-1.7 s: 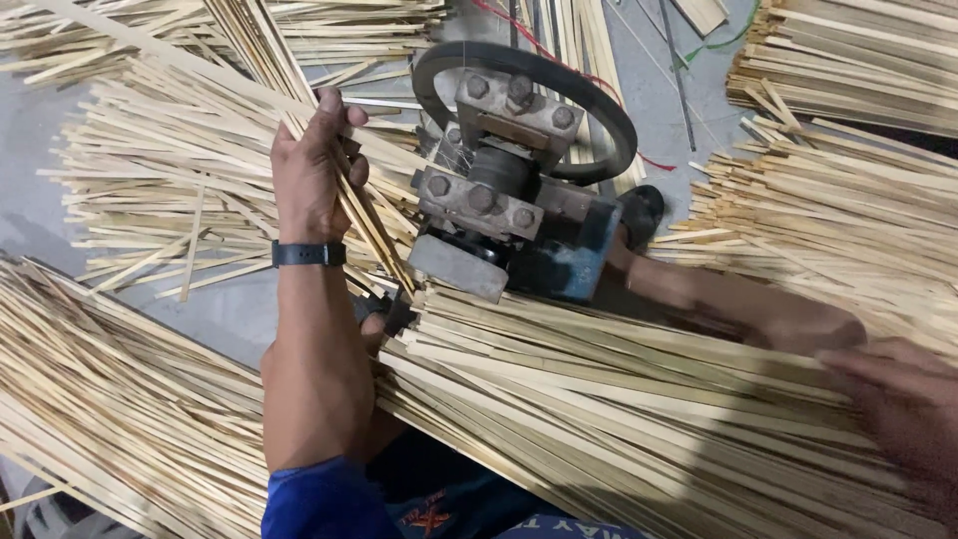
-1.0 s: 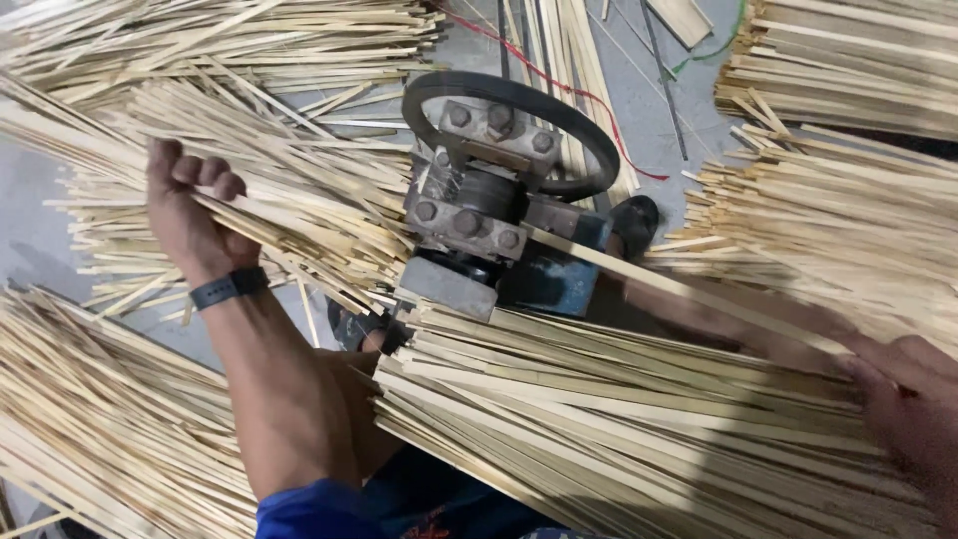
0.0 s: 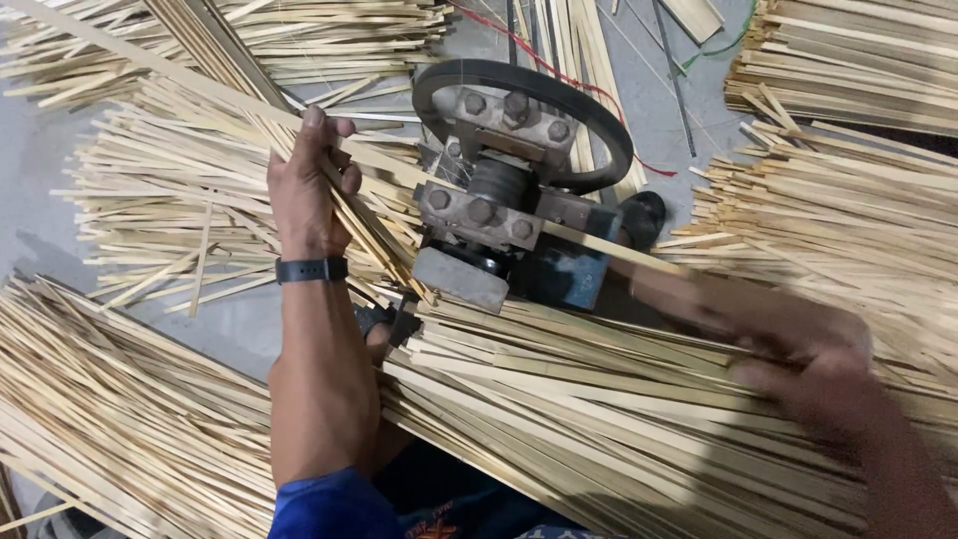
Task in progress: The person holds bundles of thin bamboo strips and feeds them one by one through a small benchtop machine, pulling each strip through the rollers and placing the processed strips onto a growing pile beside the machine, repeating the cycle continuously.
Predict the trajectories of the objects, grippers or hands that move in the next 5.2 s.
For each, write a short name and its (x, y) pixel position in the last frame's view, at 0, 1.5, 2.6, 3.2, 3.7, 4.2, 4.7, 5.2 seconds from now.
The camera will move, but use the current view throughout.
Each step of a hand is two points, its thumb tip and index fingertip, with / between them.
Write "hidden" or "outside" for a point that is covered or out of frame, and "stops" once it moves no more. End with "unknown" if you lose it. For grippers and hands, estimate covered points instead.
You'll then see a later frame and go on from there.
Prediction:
small bundle of thin bamboo strips: (292, 142) (108, 225) (260, 182) (292, 161) (299, 164) (299, 126) (146, 163) (248, 170)
single bamboo strip: hidden hidden (736, 289) (585, 237) (272, 119) hidden hidden hidden
single bamboo strip: hidden hidden hidden hidden hidden (720, 292) (678, 281) (613, 257)
left hand: (312, 108)/(317, 123) (40, 240)/(37, 212) (299, 158)/(292, 172) (329, 146)/(327, 151) (308, 127)/(307, 118) (295, 74)/(293, 89) (127, 127)/(161, 134) (290, 157)/(286, 153)
right hand: (739, 357)/(740, 328) (703, 351)/(724, 316) (826, 369)/(816, 355) (713, 298)/(718, 271) (738, 375)/(737, 358) (869, 368)/(858, 344) (810, 335)/(798, 316) (785, 326)/(785, 305)

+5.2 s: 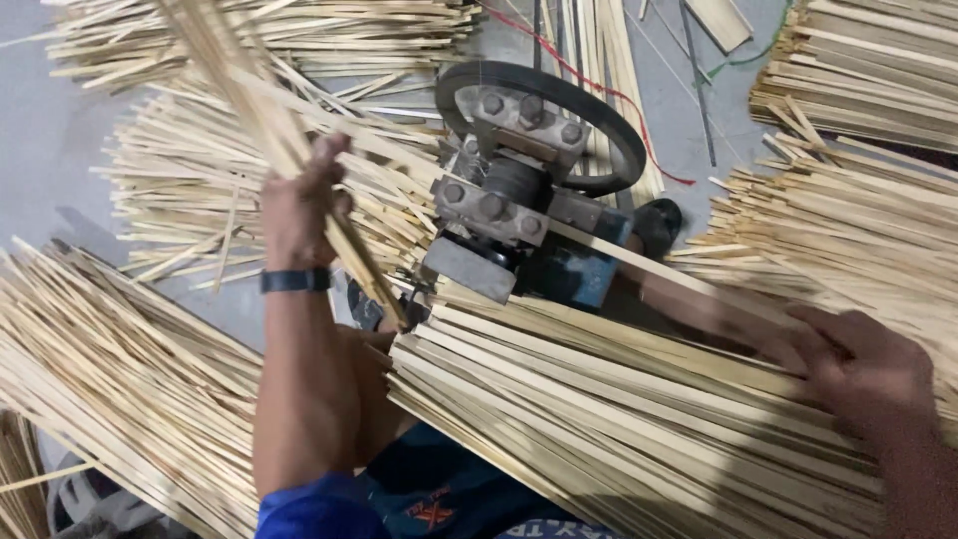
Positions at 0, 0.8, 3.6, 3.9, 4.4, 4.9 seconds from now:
small bundle of thin bamboo strips: (284, 153) (287, 94) hidden hidden hidden hidden
large bundle of flat bamboo strips: (644, 422) (644, 422) (726, 512) (689, 452) (645, 414) (606, 397)
left hand: (324, 143)/(320, 139) (290, 33)/(295, 50) unknown
right hand: (798, 334)/(800, 314) (749, 377)/(757, 362) (675, 499)/(657, 444) (658, 391)/(655, 337) (712, 373)/(699, 355) unknown

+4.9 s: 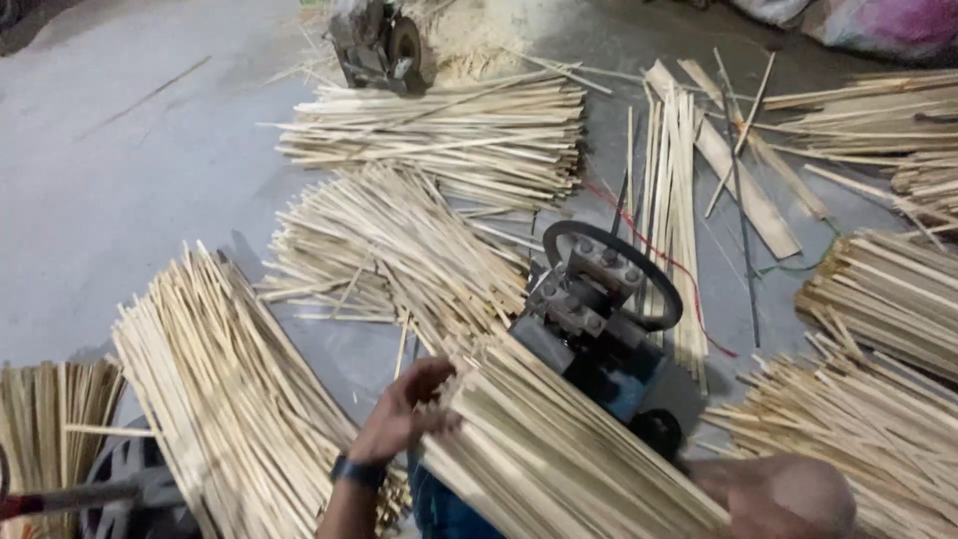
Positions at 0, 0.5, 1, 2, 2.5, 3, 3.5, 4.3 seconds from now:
large bundle of flat bamboo strips: (591, 479) (608, 510) (584, 479) outside stops
single bamboo strip: hidden hidden hidden (629, 360) (440, 199) (422, 191) (460, 188) (429, 173)
single bamboo strip: hidden hidden hidden hidden hidden (744, 460) (671, 391) (392, 158)
left hand: (456, 412)/(446, 357) (465, 387)/(441, 363) (492, 349)/(465, 328) (494, 253)/(486, 249) (496, 237)/(504, 237) (447, 231)/(463, 228) (492, 236)/(490, 247) (452, 207)/(466, 213)

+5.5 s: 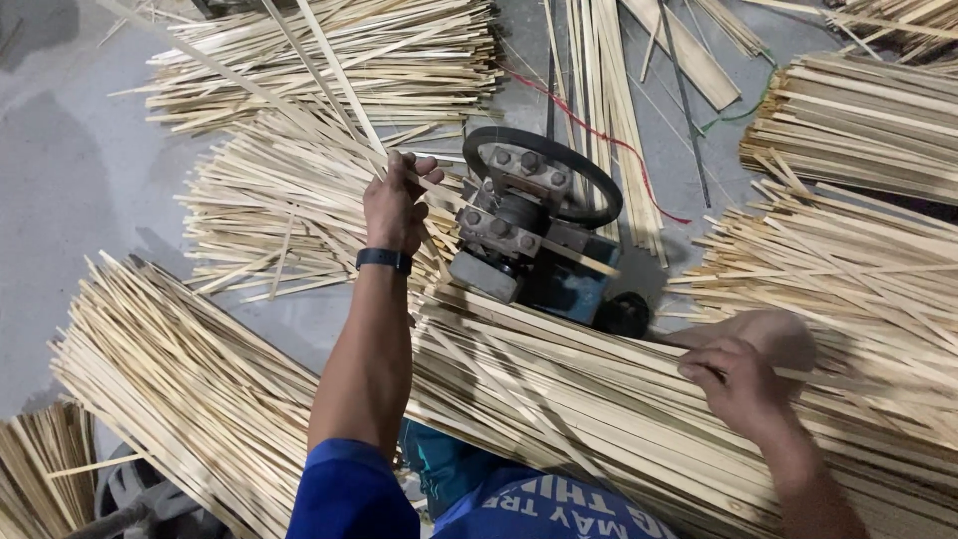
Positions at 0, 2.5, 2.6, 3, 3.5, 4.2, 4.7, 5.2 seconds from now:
handful of thin bamboo strips: (367, 142) (339, 197) (342, 185) (364, 168) (368, 144) (353, 154) (385, 180) (388, 168)
single bamboo strip: hidden (717, 323) (707, 323) (626, 279) (371, 159) hidden hidden hidden
single bamboo strip: hidden hidden hidden hidden hidden hidden (710, 326) (652, 293)
left hand: (390, 154)/(410, 161) (372, 191)/(385, 207) (388, 187)/(392, 204) (411, 177)/(399, 192) (399, 156)/(416, 166) (369, 154)/(386, 169) (414, 185)/(415, 194) (419, 167)/(424, 183)
right hand: (683, 374)/(686, 358) (827, 385)/(816, 368) (817, 376)/(816, 373) (679, 312)/(690, 302) (694, 372)/(701, 358) (716, 403)/(718, 395) (811, 377)/(813, 371) (712, 342)/(732, 325)

